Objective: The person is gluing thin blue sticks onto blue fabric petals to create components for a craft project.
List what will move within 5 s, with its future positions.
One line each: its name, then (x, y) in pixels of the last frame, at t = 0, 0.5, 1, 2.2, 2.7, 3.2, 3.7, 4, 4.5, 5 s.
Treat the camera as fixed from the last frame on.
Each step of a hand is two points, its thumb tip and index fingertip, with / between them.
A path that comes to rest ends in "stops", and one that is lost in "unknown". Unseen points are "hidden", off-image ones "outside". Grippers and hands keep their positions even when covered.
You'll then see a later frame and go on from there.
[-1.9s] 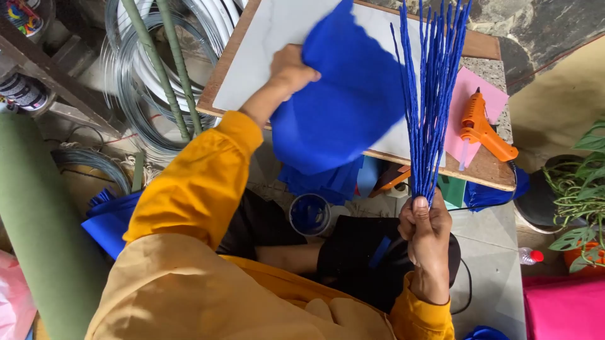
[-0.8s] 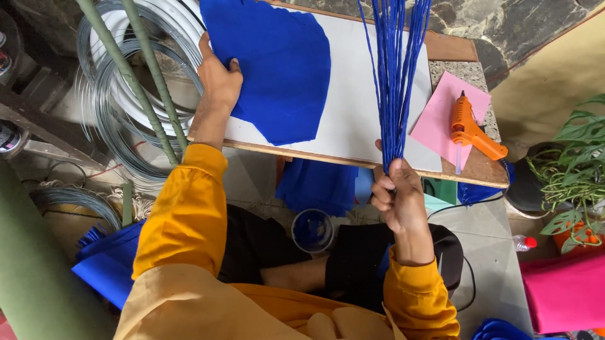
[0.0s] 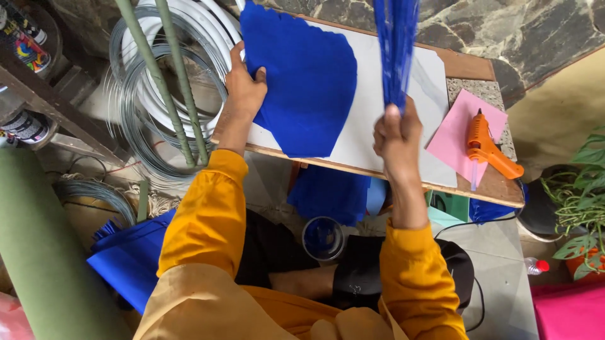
stack of blue fabric petals: (301, 79) (299, 87) (296, 87) (295, 88) (295, 87) (295, 87) (304, 90) (305, 90) (309, 87) (312, 88)
bundle of thin blue sticks: (397, 52) (352, 50) (357, 59) (357, 63) (357, 63) (358, 64) (358, 64) (359, 63) (370, 60) (417, 53)
left hand: (259, 70)/(243, 43) (256, 68)/(240, 44) (255, 68)/(246, 49) (256, 70)/(249, 51) (255, 70)/(246, 48) (255, 70)/(246, 50) (257, 71)/(260, 62) (258, 71)/(256, 58) (255, 81)/(262, 57) (259, 83)/(268, 64)
right hand: (392, 104)/(387, 109) (361, 98)/(356, 100) (362, 100)/(358, 94) (362, 99)/(359, 93) (363, 99)/(359, 93) (363, 99)/(361, 93) (362, 101)/(361, 93) (362, 101)/(360, 93) (373, 97)/(368, 96) (424, 87)/(420, 90)

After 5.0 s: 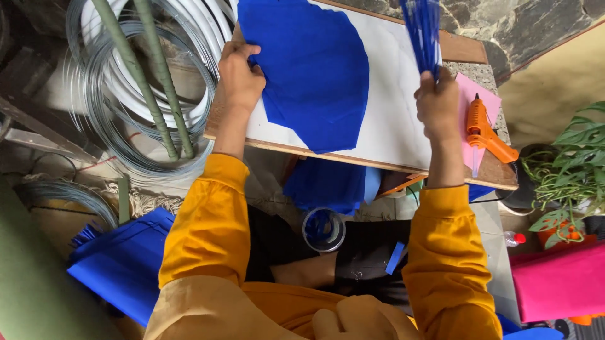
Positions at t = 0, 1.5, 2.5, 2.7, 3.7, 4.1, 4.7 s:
blue fabric petal: hidden (305, 37) (208, 163) (216, 202) (313, 165) (389, 112) (377, 24)
stack of blue fabric petals: (307, 74) (329, 99) (345, 18) (339, 19) (306, 27) stops
bundle of thin blue sticks: (423, 36) (405, 56) stops
left hand: (250, 68)/(259, 47) (269, 67)/(278, 58) (133, 183)/(143, 172) (167, 214)/(170, 211) (273, 132)/(243, 124) (337, 49)/(332, 30) (283, 4)/(286, 5)
right hand: (429, 73)/(423, 76) (308, 135)/(328, 95) (360, 19)/(352, 7) (344, 1)/outside (360, 127)/(357, 117) (453, 84)/(445, 78) (511, 57)/(476, 55)

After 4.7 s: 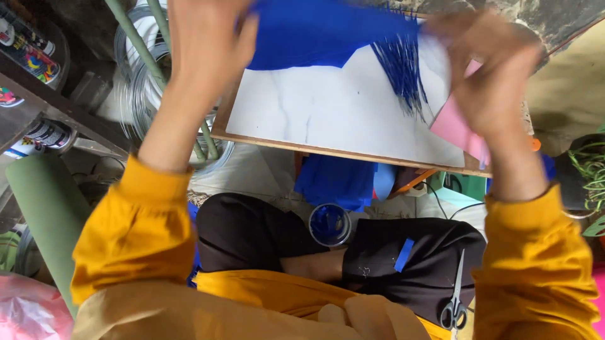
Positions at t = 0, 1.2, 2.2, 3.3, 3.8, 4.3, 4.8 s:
blue fabric petal: (336, 19) (312, 100) stops
thin blue stick: hidden hidden (331, 92) (346, 102) stops
left hand: (243, 12)/(243, 13) (317, 131)/(321, 99) (328, 115)/(330, 90) (332, 111)/(332, 89) stops
right hand: (465, 36)/(427, 38) (391, 74)/(404, 71) (364, 119)/(363, 119) (414, 130)/(410, 126) (426, 78)/(428, 85) (417, 81)/(418, 81) (410, 80)/(414, 82)

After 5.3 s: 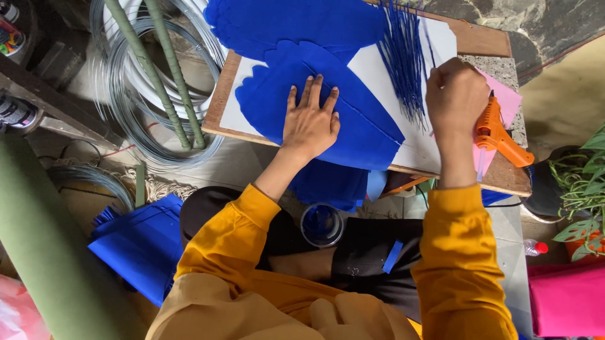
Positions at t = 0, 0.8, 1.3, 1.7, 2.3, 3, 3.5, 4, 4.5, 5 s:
thin blue stick: hidden hidden (604, 134) (425, 155) (439, 75) outside (383, 173) (350, 188) (381, 202) (380, 195)
left hand: (337, 113)/(335, 88) (341, 109)/(338, 84) (365, 118)/(372, 93) (390, 145)/(390, 125) (387, 146)/(390, 126) (396, 161)/(426, 140) (244, 199)/(249, 197) (251, 195)/(249, 190) stops

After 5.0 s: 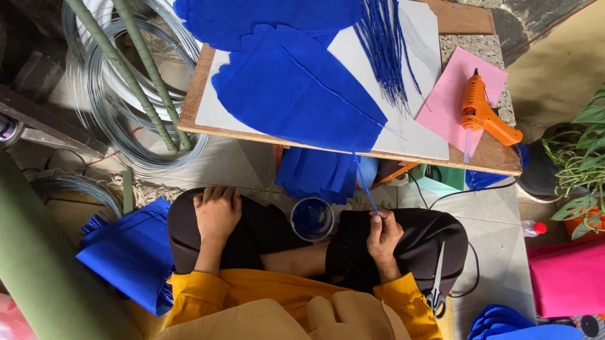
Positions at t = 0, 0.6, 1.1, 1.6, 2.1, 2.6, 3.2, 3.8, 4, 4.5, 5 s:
thin blue stick: (366, 186) (361, 184) (356, 183) (356, 183) (354, 183) (337, 167) (298, 93) (302, 95) (301, 96) (309, 101) (309, 101)
right hand: (379, 217)/(372, 215) (377, 216)/(369, 214) (375, 215)/(368, 212) (375, 214)/(368, 211) (374, 214)/(367, 211) (371, 203)/(370, 199) (350, 122)/(343, 117) (349, 124)/(342, 119) (349, 126)/(345, 117) (396, 134)/(388, 123) (383, 146)/(379, 137)

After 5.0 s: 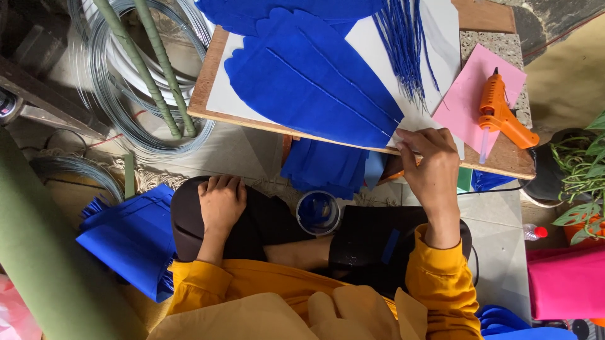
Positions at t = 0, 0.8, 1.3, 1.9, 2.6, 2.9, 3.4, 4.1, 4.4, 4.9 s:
thin blue stick: hidden hidden (422, 29) (424, 50) (312, 102) (315, 104) (323, 103) stops
left hand: (242, 183)/(239, 180) (241, 184)/(239, 182) (238, 179)/(235, 169) (310, 131)/(299, 106) (310, 118)/(294, 91) (311, 118)/(296, 92) (312, 115)/(299, 91) (313, 115)/(299, 90) (313, 115)/(299, 89) (312, 116)/(303, 92)
right hand: (400, 144)/(397, 134) (424, 107)/(423, 107) (423, 67)/(423, 62) (420, 90)/(414, 93) (368, 128)/(369, 129) (381, 130)/(377, 127) (410, 149)/(410, 147) (412, 147)/(406, 147) stops

